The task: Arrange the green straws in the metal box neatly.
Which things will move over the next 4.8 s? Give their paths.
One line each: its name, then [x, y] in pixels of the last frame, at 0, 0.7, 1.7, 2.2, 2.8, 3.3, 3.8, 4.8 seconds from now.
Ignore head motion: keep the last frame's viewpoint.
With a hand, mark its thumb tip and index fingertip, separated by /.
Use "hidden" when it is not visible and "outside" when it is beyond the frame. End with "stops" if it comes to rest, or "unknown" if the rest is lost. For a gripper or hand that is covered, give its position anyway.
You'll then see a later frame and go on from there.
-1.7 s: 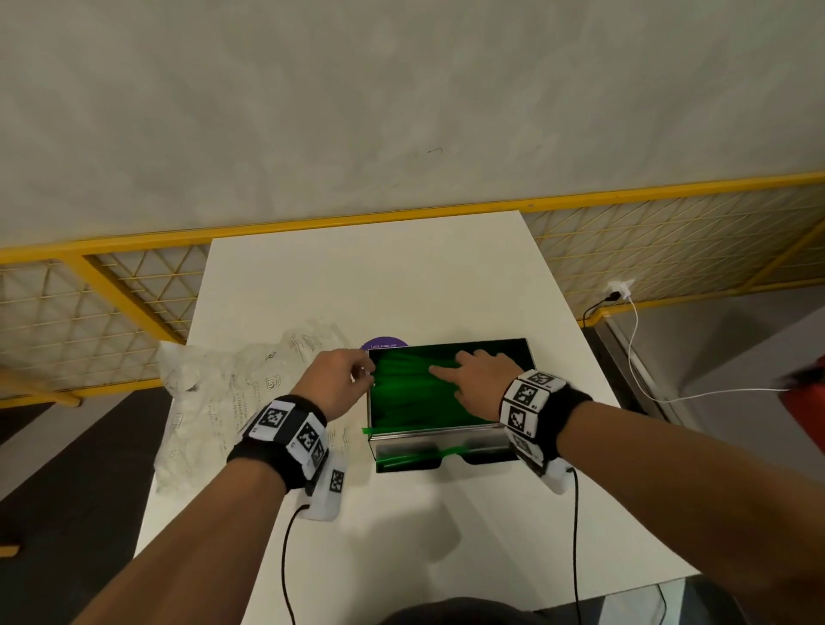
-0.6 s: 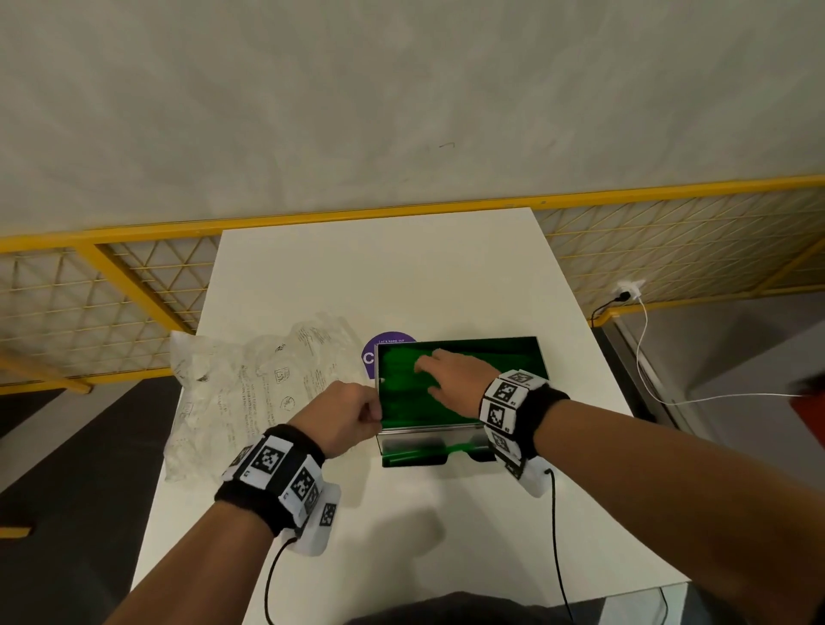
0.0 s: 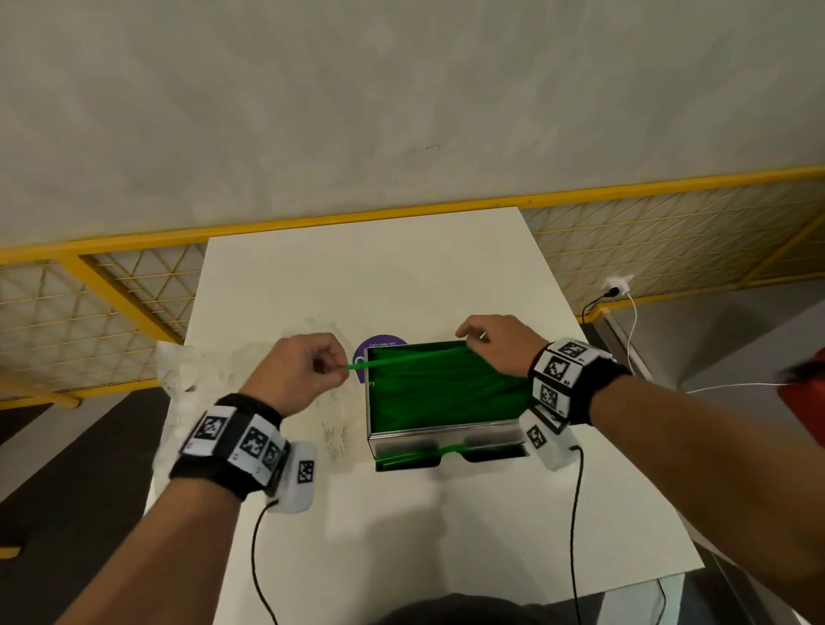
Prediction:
left hand: [342, 375]/[343, 372] [397, 416]/[411, 372] [410, 424]/[426, 369] [399, 388]/[405, 353] [382, 356]/[359, 336] [383, 367]/[364, 336] [400, 394]/[381, 354] [373, 399]/[375, 388]
right hand: [470, 337]/[457, 336] [475, 417]/[469, 382] [478, 410]/[469, 374] [467, 406]/[458, 350] [471, 407]/[458, 351] [456, 395]/[447, 356] [456, 397]/[456, 359] [462, 401]/[448, 362]

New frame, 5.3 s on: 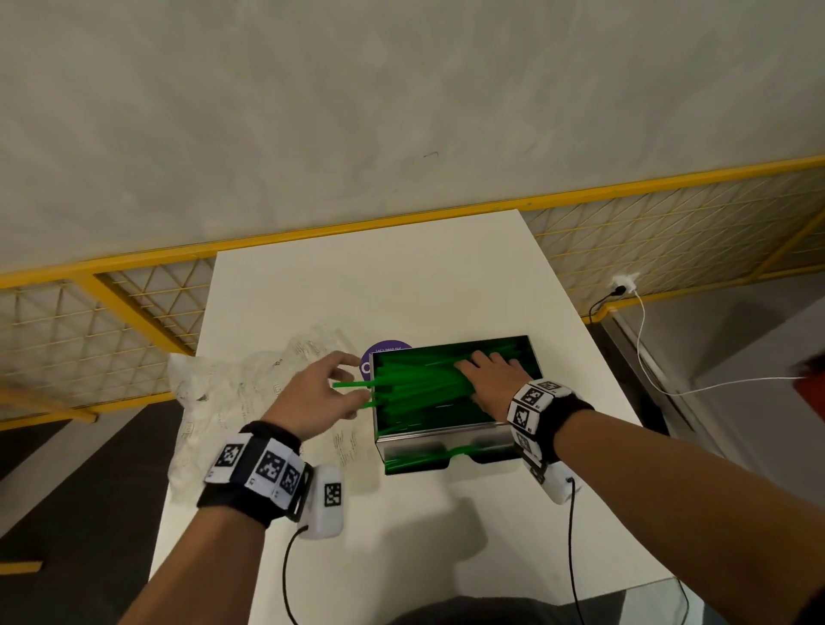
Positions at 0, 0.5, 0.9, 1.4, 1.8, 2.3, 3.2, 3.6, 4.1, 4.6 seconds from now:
pair of green straws: [397, 383] [391, 383] [329, 342] hidden hidden hidden hidden hidden hidden hidden
single green straw: hidden hidden hidden hidden hidden hidden hidden hidden [433, 387] [343, 338]
left hand: [367, 392]/[366, 370] [349, 380]/[351, 376] [234, 336]/[236, 328] [414, 376]/[414, 368] [355, 384]/[354, 374] [383, 394]/[383, 386] [392, 420]/[382, 404] [379, 398]/[372, 363] [378, 399]/[381, 383] [276, 345]/[280, 337]
right hand: [472, 395]/[457, 362] [472, 396]/[458, 362] [468, 405]/[458, 361] [463, 407]/[460, 351] [456, 413]/[450, 353] [468, 418]/[456, 365] [455, 411]/[440, 369] [459, 412]/[446, 368] [484, 404]/[475, 366] [486, 403]/[476, 363]

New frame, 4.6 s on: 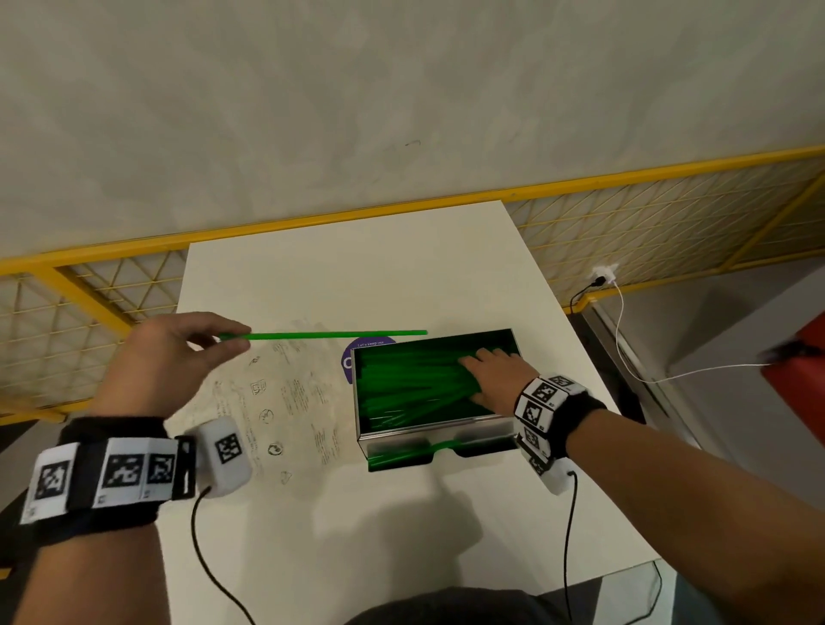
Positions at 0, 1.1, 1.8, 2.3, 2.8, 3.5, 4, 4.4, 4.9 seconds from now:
left hand: [250, 344]/[254, 335] [395, 415]/[404, 372] [391, 411]/[402, 388] [406, 401]/[415, 357] [422, 397]/[421, 367] [397, 406]/[410, 391] [443, 393]/[426, 383] [433, 401]/[420, 377] [431, 407]/[421, 395]
right hand: [470, 397]/[460, 357] [472, 408]/[465, 376] [470, 410]/[456, 361] [461, 400]/[462, 358] [457, 407]/[448, 364] [466, 399]/[447, 381] [515, 328]/[505, 318] [468, 344]/[459, 341] [506, 340]/[492, 331]

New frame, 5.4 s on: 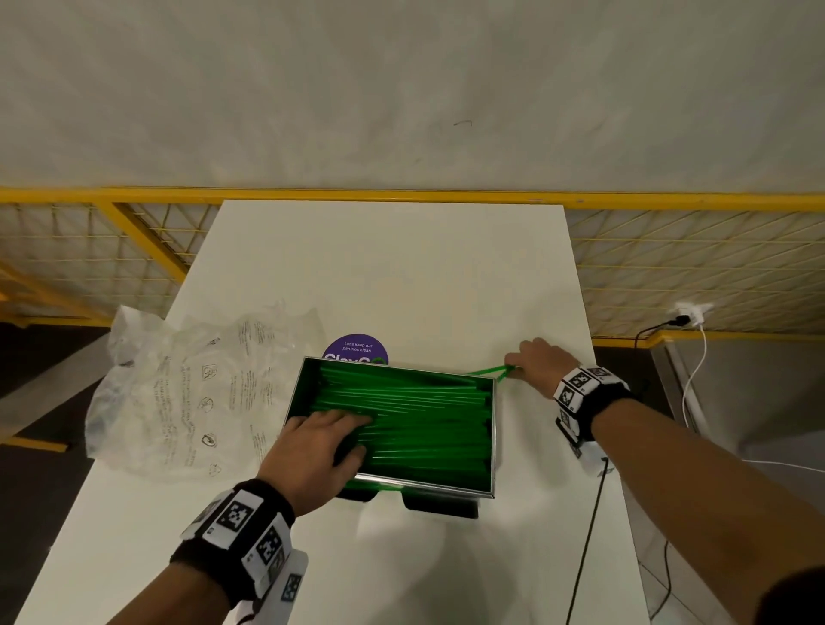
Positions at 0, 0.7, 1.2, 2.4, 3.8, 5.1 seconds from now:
pair of green straws: [480, 372] [512, 346] [475, 263] hidden hidden hidden
left hand: [364, 448]/[373, 417] [359, 453]/[375, 414] [361, 452]/[373, 410] [340, 432]/[358, 383] [344, 420]/[366, 390] [346, 432]/[370, 382]
right hand: [507, 368]/[510, 365] [569, 333]/[563, 335] [562, 275]/[571, 278] [413, 457]/[414, 396] [407, 437]/[428, 395] [411, 442]/[428, 388]

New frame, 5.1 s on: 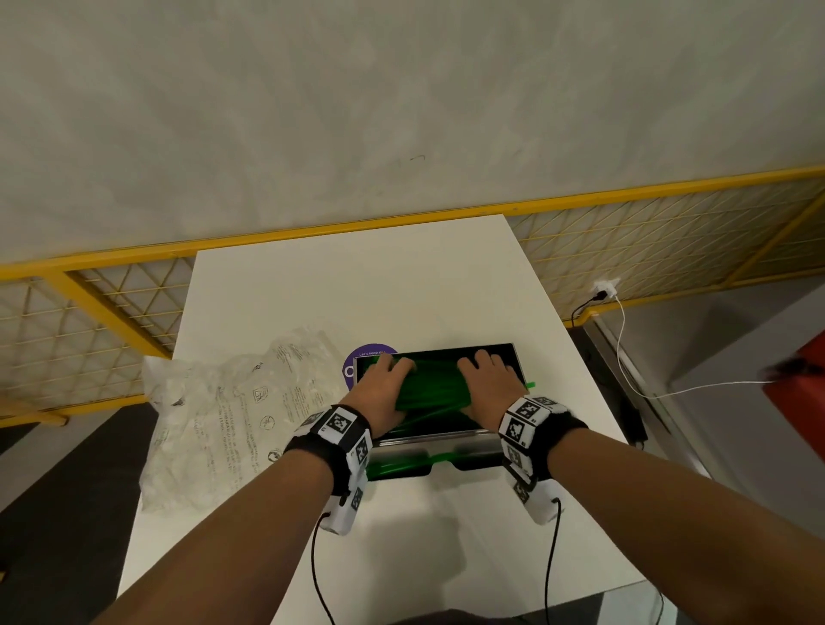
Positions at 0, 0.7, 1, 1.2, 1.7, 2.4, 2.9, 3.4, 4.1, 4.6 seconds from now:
left hand: [404, 412]/[413, 367] [410, 414]/[409, 416] [420, 399]/[414, 408] [413, 404]/[414, 406] [431, 417]/[414, 439] [427, 423]/[411, 445] [425, 425]/[405, 443] [424, 389]/[415, 388] [415, 409]/[406, 413] [418, 431]/[405, 409]
right hand: [458, 407]/[458, 363] [466, 407]/[450, 389] [452, 396]/[469, 414] [456, 422]/[461, 430] [461, 421]/[465, 422] [455, 422]/[465, 433] [456, 410]/[436, 370] [447, 415]/[442, 390] [458, 411]/[453, 394] [448, 425]/[459, 423]

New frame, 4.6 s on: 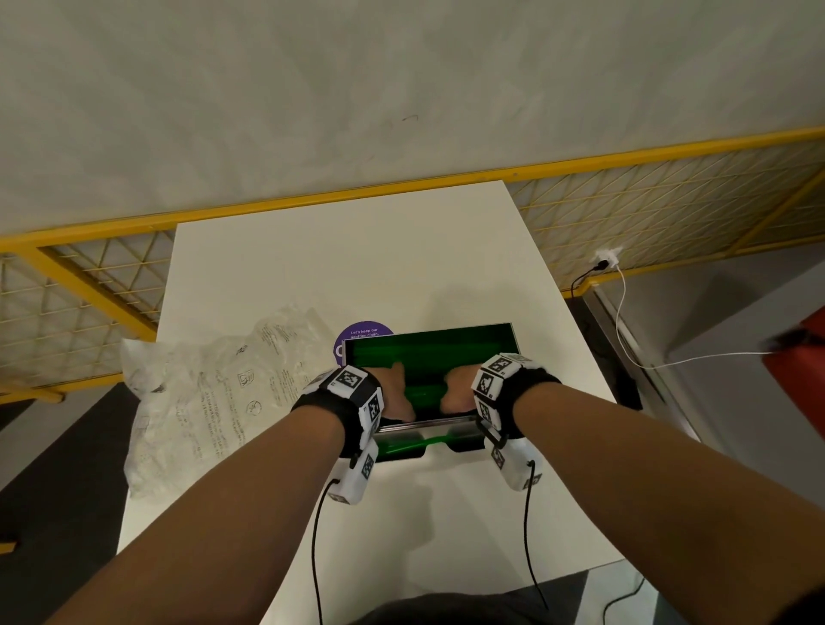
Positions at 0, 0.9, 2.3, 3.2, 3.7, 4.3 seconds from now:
left hand: [410, 415]/[398, 391] [415, 410]/[418, 383] [417, 395]/[410, 361] [419, 391]/[404, 403] [405, 400]/[407, 401] [404, 403]/[412, 385]
right hand: [442, 407]/[454, 404] [445, 406]/[450, 378] [453, 396]/[448, 351] [451, 395]/[457, 395] [447, 477]/[436, 455] [435, 478]/[430, 449]

